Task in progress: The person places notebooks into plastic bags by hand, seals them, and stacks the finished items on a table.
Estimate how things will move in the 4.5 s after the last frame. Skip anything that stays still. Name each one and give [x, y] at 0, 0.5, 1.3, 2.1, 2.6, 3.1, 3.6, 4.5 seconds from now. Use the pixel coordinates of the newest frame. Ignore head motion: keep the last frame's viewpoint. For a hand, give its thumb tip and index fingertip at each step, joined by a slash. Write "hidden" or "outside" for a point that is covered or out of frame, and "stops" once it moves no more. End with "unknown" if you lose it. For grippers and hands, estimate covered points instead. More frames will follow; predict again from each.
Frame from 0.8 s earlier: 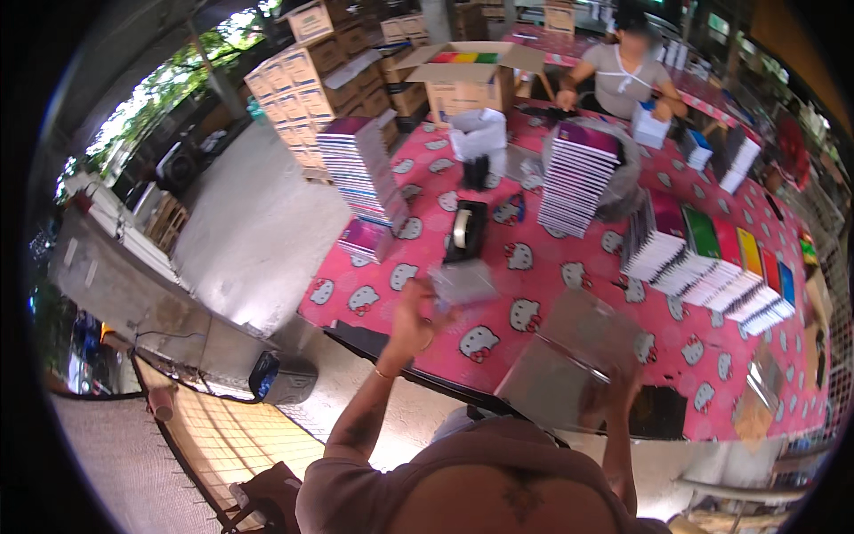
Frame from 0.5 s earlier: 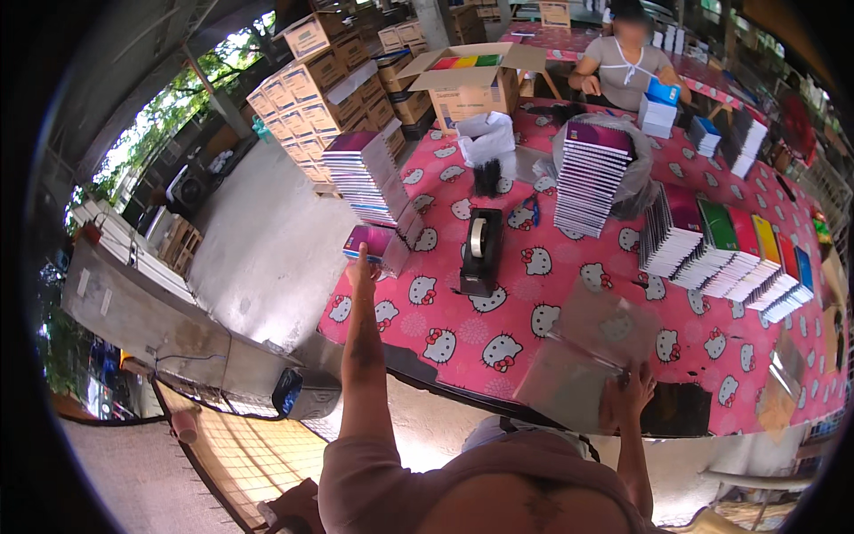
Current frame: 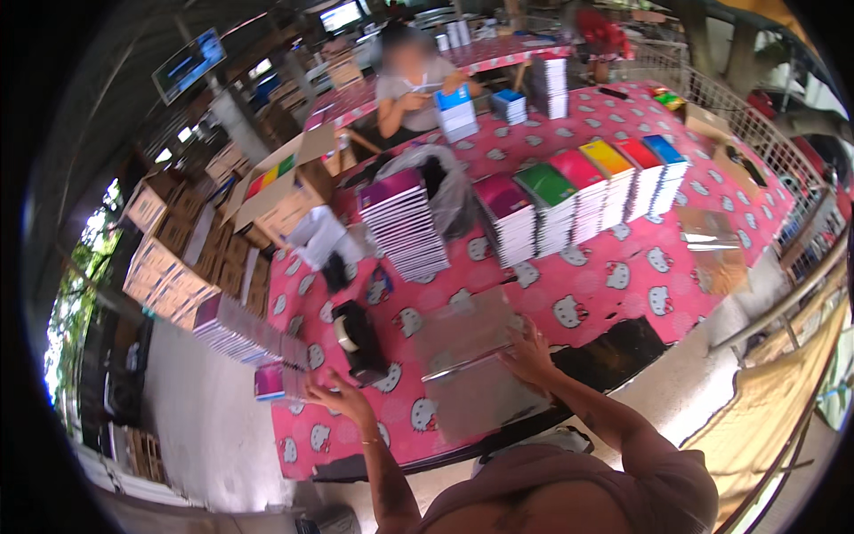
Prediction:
blue notebook: [663, 148] [663, 148] [657, 288] [650, 290] [655, 276] [655, 276] hidden hidden
red notebook: [638, 152] [638, 152] [707, 148] [683, 274] [745, 222] [745, 222] [745, 222] hidden
green notebook: [544, 184] [544, 184] [544, 184] [544, 184] [545, 177] [641, 290] [635, 304] hidden
yellow notebook: [606, 158] [606, 158] [606, 158] [606, 158] [606, 158] [624, 235] [652, 275] [657, 265]
pink notebook: [578, 168] [578, 168] [578, 168] [578, 168] [578, 168] [578, 168] [617, 158] [653, 292]
green notebook: hidden hidden hidden hidden hidden [572, 172] [572, 172] [601, 205]
spiral notebook: hidden hidden hidden hidden hidden [621, 155] [621, 155] [629, 218]
left hand: [324, 369]/[310, 369] [505, 265]/[485, 248] [661, 154]/[662, 136] [637, 264]/[628, 265] [556, 204]/[553, 186] [639, 317]/[642, 292] [614, 198]/[613, 180] [575, 202]/[566, 199]
right hand: [508, 353]/[515, 323] [659, 204]/[672, 175] [662, 276]/[661, 270] [636, 272]/[632, 256] [595, 196]/[588, 184] [639, 249]/[626, 236] [643, 296]/[640, 280] [639, 220]/[636, 213]

